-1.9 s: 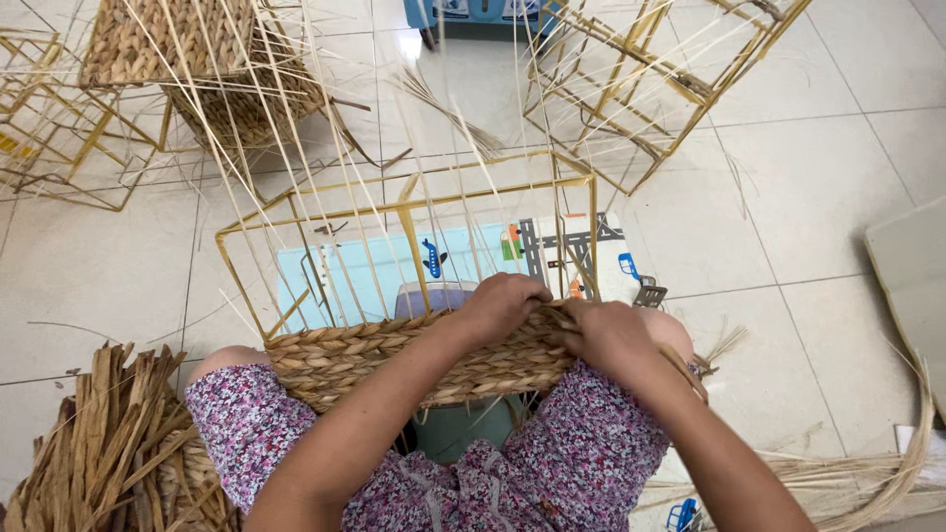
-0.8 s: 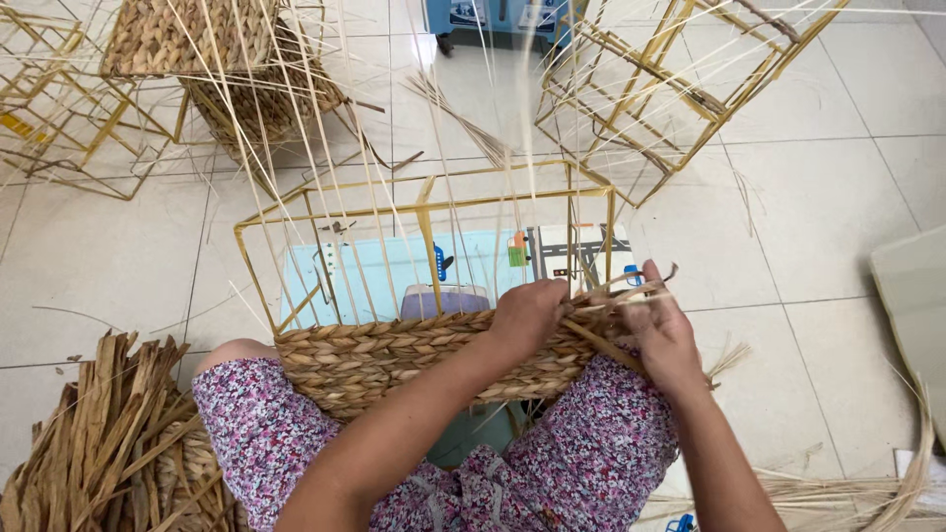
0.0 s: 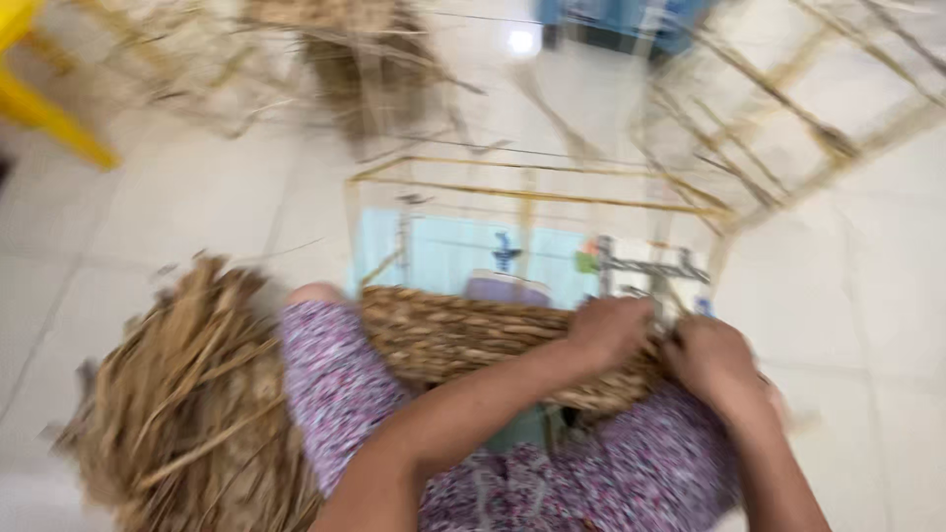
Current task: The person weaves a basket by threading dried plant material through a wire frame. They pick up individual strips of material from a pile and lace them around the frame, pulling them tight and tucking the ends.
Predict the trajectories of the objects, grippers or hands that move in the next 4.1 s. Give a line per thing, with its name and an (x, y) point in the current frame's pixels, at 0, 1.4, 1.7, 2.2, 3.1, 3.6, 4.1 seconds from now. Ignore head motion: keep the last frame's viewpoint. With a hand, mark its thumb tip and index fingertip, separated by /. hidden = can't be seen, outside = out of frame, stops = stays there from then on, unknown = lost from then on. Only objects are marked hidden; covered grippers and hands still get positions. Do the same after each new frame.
partly woven wire-frame basket: (525, 296) (515, 277) (501, 283) (501, 283) (515, 284) (511, 284) (509, 278)
long dried plant strip: hidden (185, 334) outside (500, 326) (699, 339) (766, 390) (748, 365)
dried plant strip with woven-in end: (662, 337) hidden (678, 365) (678, 365) (678, 365) (685, 382) (672, 383)
left hand: (630, 326)/(632, 323) (216, 337)/(212, 341) (8, 387)/(2, 389) (323, 372)/(334, 363) (608, 310)/(610, 307) (657, 333)/(656, 330) (636, 340)/(638, 333)
right hand: (661, 341)/(679, 346) (579, 346)/(588, 331) (498, 350)/(492, 342) (643, 280)/(633, 272) (793, 385)/(783, 350) (696, 348)/(694, 339) (648, 327)/(651, 317)

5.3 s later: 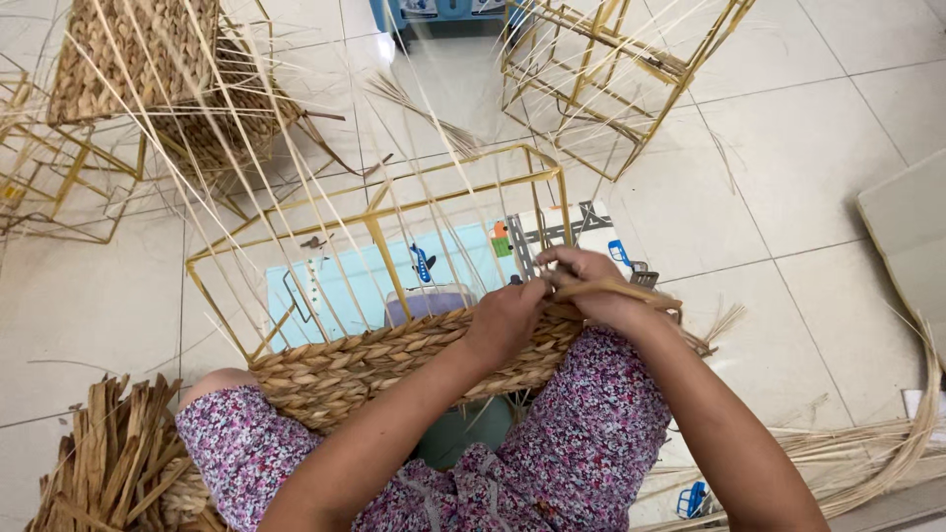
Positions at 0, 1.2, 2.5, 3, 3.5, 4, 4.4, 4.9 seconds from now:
long dried plant strip: (621, 291) (577, 291) (607, 256) (610, 254) (616, 262) (602, 265) (618, 253) (623, 238)
left hand: (543, 299)/(540, 294) (553, 285)/(550, 272) (550, 287)/(543, 272) (553, 291)/(544, 278) (550, 292)/(553, 280) (553, 282)/(556, 275) (549, 282)/(551, 275) (552, 290)/(554, 270)
right hand: (546, 278)/(543, 269) (584, 309)/(589, 286) (578, 280)/(570, 273) (590, 251)/(586, 254) (586, 276)/(583, 273) (582, 271)/(582, 276) (592, 263)/(596, 259) (585, 260)/(612, 242)

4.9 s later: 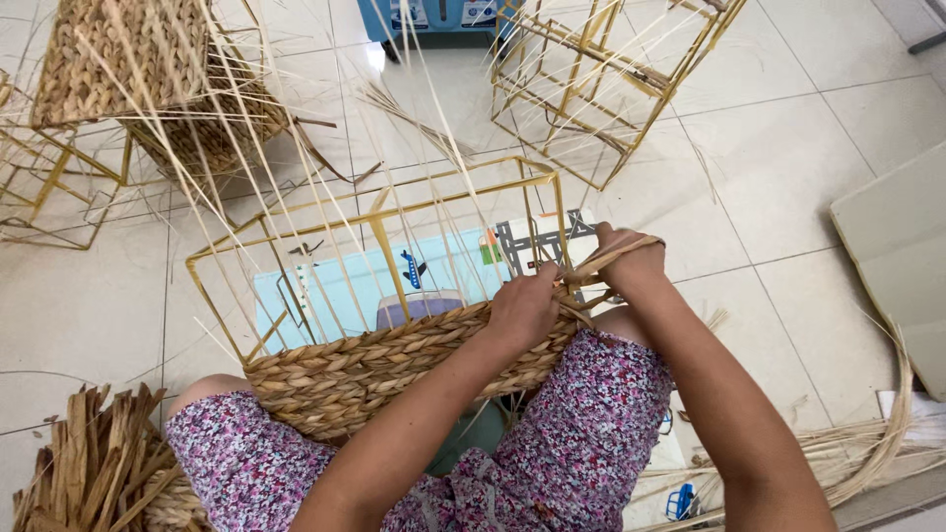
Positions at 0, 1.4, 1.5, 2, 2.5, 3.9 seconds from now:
long dried plant strip: (621, 250) (656, 243) (678, 236) (744, 201) (286, 273) (379, 350)
left hand: (550, 299)/(552, 279) (552, 290)/(558, 277) (547, 295)/(550, 268) (577, 289)/(576, 287) (572, 316)/(568, 283) (558, 296)/(567, 284)
right hand: (582, 271)/(609, 253) (705, 218)/(709, 219) (739, 200)/(739, 208) (875, 104)/(827, 122) (404, 362)/(413, 334) (582, 316)/(592, 304)

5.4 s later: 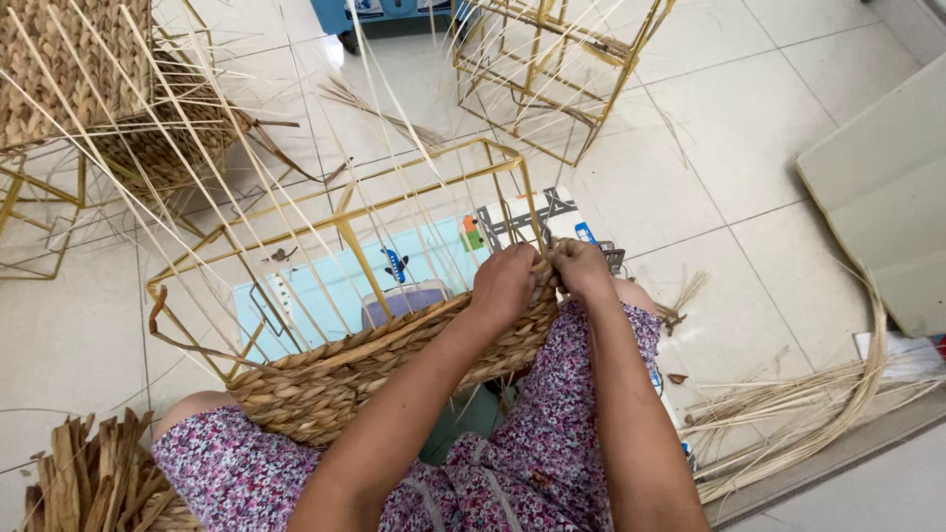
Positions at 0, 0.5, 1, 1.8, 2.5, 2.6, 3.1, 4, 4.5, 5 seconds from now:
long dried plant strip: (347, 355) (341, 350) (341, 350) (341, 350) (371, 318) (375, 309) (497, 285) (475, 298) (403, 249) (377, 298)
left hand: (532, 275)/(531, 262) (517, 240)/(505, 242) (520, 251)/(501, 237) (530, 272)/(528, 254) (496, 297)/(477, 281) (481, 312)/(471, 297) (493, 286)/(486, 276) (481, 280)/(488, 277) (427, 243)/(393, 209) (450, 284)/(448, 270)
right hand: (550, 255)/(549, 256) (546, 241)/(540, 267) (541, 233)/(539, 252) (413, 378)/(405, 365) (537, 270)/(521, 256) (540, 272)/(520, 254) (532, 263)/(527, 259) (511, 264)/(514, 253) stops

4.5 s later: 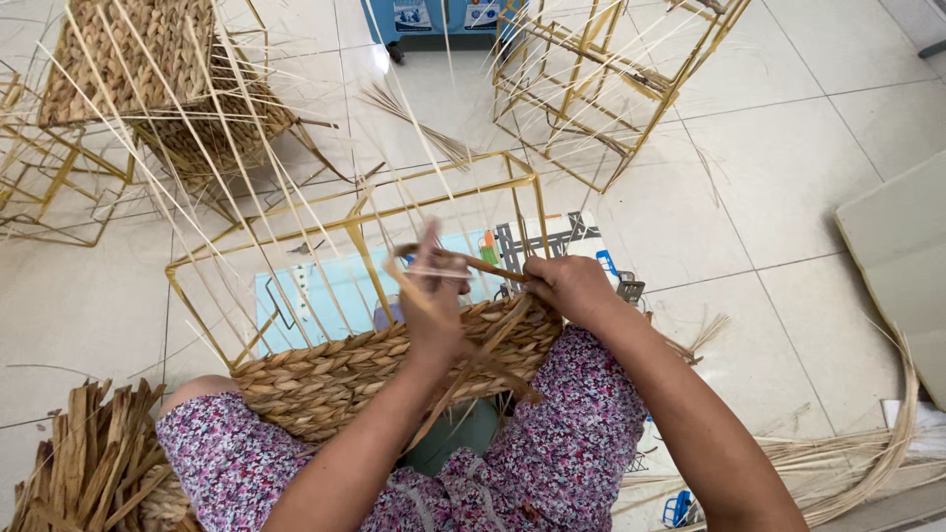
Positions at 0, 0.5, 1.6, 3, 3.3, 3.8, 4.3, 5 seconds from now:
long dried plant strip: (429, 259) (399, 303) (492, 307) (462, 335) (454, 358) (445, 320) (396, 347) (392, 355)
left hand: (455, 256)/(426, 220) (471, 298)/(470, 284) (465, 307)/(472, 292) (503, 281)/(500, 239) (505, 271)/(502, 274) (433, 372)/(442, 302) (488, 316)/(484, 304) (465, 305)/(463, 299)
right hand: (527, 285)/(532, 277) (531, 291)/(532, 279) (523, 300)/(517, 291) (545, 304)/(541, 291) (542, 305)/(532, 296) (515, 287)/(518, 279) (525, 288)/(524, 280) (502, 297)/(504, 289)

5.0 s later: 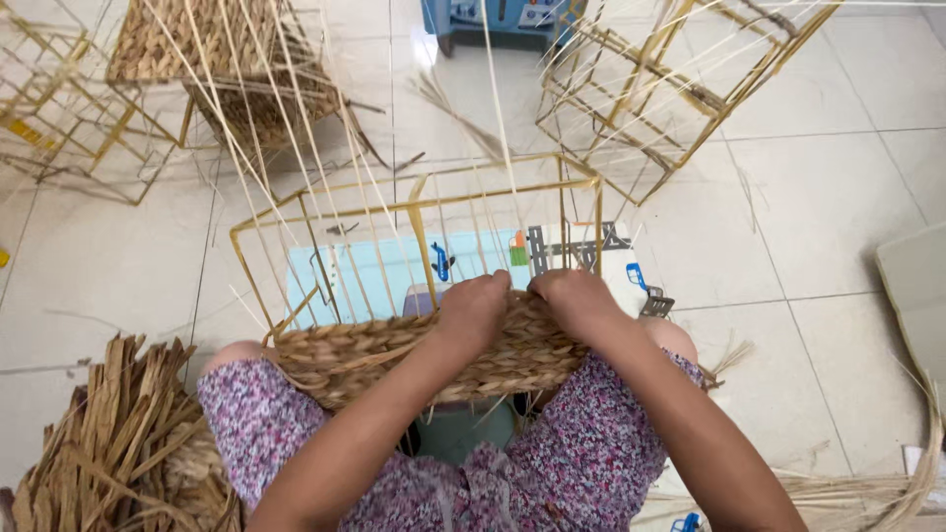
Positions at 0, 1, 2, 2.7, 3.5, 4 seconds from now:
long dried plant strip: (421, 343) (436, 321) (499, 311) (505, 309) (514, 340) (523, 335)
left hand: (498, 302)/(497, 295) (458, 352)/(474, 330) (481, 330)/(482, 314) (472, 313)/(484, 306) (485, 376)/(493, 363) (517, 349)/(514, 335)

